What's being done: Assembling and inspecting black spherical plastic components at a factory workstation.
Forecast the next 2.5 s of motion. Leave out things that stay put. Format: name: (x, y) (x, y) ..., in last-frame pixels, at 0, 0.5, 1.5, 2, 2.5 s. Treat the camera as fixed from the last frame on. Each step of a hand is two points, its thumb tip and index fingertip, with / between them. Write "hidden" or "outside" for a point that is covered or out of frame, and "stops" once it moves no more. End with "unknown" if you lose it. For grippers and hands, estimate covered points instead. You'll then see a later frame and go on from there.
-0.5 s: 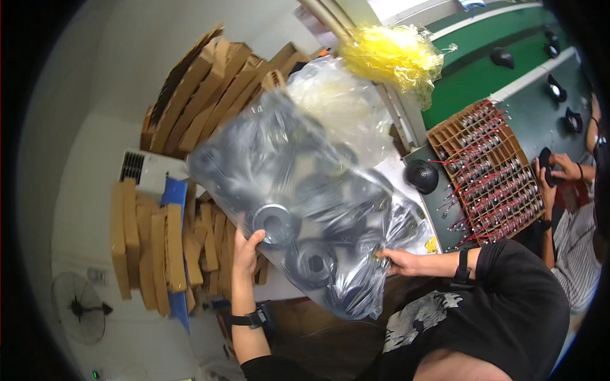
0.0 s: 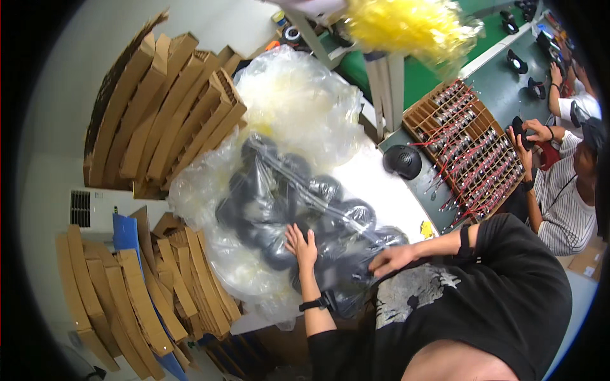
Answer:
left hand: (311, 232)/(293, 225) (343, 263)/(338, 256) (350, 273)/(340, 266) (353, 275)/(348, 273) (359, 286)/(351, 291)
right hand: (373, 275)/(369, 269) (372, 268)/(357, 254) (360, 268)/(355, 254) (371, 253)/(370, 242) (382, 255)/(370, 252)

